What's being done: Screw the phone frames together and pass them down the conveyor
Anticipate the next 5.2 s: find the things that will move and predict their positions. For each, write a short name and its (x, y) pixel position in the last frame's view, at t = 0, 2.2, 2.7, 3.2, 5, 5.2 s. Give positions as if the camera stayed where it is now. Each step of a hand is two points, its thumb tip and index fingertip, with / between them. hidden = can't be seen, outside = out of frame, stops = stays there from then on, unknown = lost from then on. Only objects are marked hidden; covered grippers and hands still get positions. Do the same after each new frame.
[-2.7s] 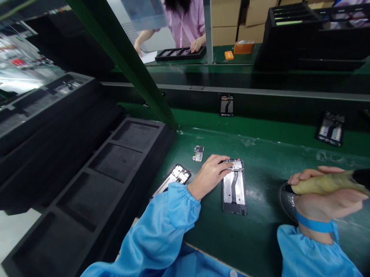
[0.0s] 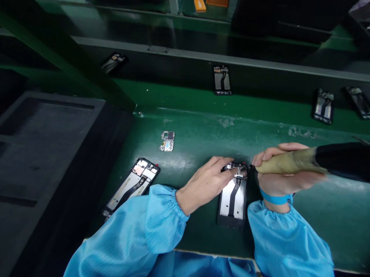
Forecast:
tape-wrapped electric screwdriver: (306, 160) hidden (277, 165) (347, 178) (286, 183) (288, 183)
left hand: (232, 177)/(237, 170) (237, 177)/(236, 161) (237, 175)/(235, 161) (234, 175)/(237, 161) (228, 169)/(239, 163) (231, 172)/(239, 168)

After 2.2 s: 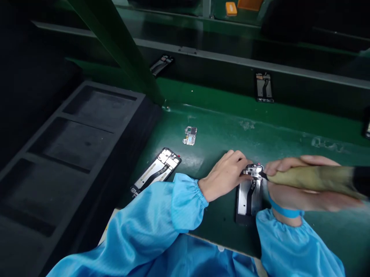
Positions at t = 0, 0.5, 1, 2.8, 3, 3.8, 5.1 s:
tape-wrapped electric screwdriver: hidden (303, 170) outside (311, 188) (313, 188) (325, 191) (356, 193)
phone frame with black ribbon cable: (249, 195) (244, 194) (258, 194) (245, 197) (245, 197) (248, 198) (257, 193)
small circuit board: (253, 171) (247, 171) (262, 171) (249, 173) (251, 173) (255, 174) (259, 174)
left hand: (252, 178)/(253, 163) (253, 177)/(251, 163) (249, 176)/(255, 163) (245, 170)/(256, 165) (247, 173)/(256, 171) (251, 183)/(254, 180) (255, 226)/(251, 207)

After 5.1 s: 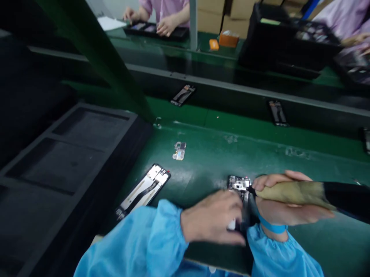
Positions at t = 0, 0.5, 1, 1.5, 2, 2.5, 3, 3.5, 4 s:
tape-wrapped electric screwdriver: (312, 194) (337, 182) (335, 182) (327, 184) (322, 186) (319, 190) (320, 190) (300, 189) (317, 187)
phone frame with black ribbon cable: (240, 202) (254, 114) (266, 120) stops
phone frame with black ribbon cable: (277, 112) (277, 112) (282, 113) (254, 153) (235, 190) (235, 197) (236, 198) (246, 203) (247, 200)
small circuit board: (239, 184) (253, 105) (264, 110) stops
small circuit board: (180, 151) (180, 151) (180, 151) (180, 151) (180, 151) (180, 151) (180, 151) (180, 151) (191, 151)
left hand: (244, 237)/(239, 218) (243, 134)/(248, 130) (292, 129)/(292, 125) (247, 171)/(260, 170) (238, 220)/(236, 215) (234, 182)/(239, 173) (232, 181)/(245, 175) (233, 175)/(241, 163) (185, 153)/(189, 147)
right hand: (340, 216)/(285, 172) outside/(314, 170) (362, 196)/(309, 165) (356, 200)/(304, 173) (345, 202)/(296, 174) (342, 207)/(301, 174) (346, 203)/(300, 172) (346, 212)/(299, 173) (339, 203)/(300, 173)

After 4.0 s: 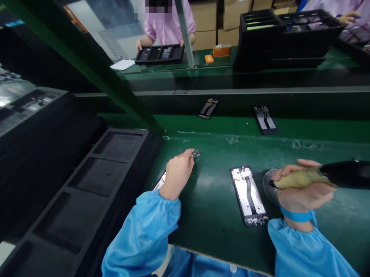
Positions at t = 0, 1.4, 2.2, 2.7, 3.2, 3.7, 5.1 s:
tape-wrapped electric screwdriver: (315, 175) (318, 175) (319, 174) (321, 175) (309, 177) (307, 178) hidden
phone frame with black ribbon cable: (248, 195) (248, 196) (249, 196) (243, 210) (243, 211) (242, 211) (245, 209)
small circuit board: (195, 155) (243, 175) (244, 173) (248, 187) stops
left hand: (191, 158)/(195, 152) (241, 183)/(244, 178) (242, 181)/(241, 175) (246, 192)/(250, 187) (247, 193)/(251, 186) (248, 193)/(251, 186) (243, 194)/(241, 189)
right hand: (334, 188)/(299, 164) (338, 187)/(300, 162) (341, 183)/(300, 162) (342, 190)/(301, 165) (329, 191)/(287, 162) (326, 195)/(286, 164) unknown

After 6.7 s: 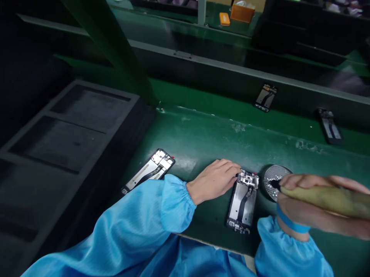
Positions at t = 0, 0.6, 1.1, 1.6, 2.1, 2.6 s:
tape-wrapped electric screwdriver: (332, 200) (299, 192) (340, 194) (356, 180) (344, 180) (322, 177)
phone frame with black ribbon cable: (243, 201) (237, 201) (245, 196) (243, 114) (251, 101) (251, 101)
phone frame with black ribbon cable: (266, 98) (266, 98) (266, 98) (266, 98) (266, 98) (273, 112)
small circuit board: (248, 178) (242, 178) (248, 178) (242, 104) (249, 92) (249, 92)
left hand: (236, 178)/(241, 174) (237, 177)/(241, 174) (248, 248)/(244, 226) (242, 131)/(244, 126) (266, 116)/(268, 112) (280, 125)/(288, 120)
right hand: outside/(326, 170) (334, 220)/(277, 172) outside/(314, 172) outside/(321, 167) (357, 192)/(315, 167) (328, 184)/(304, 165)

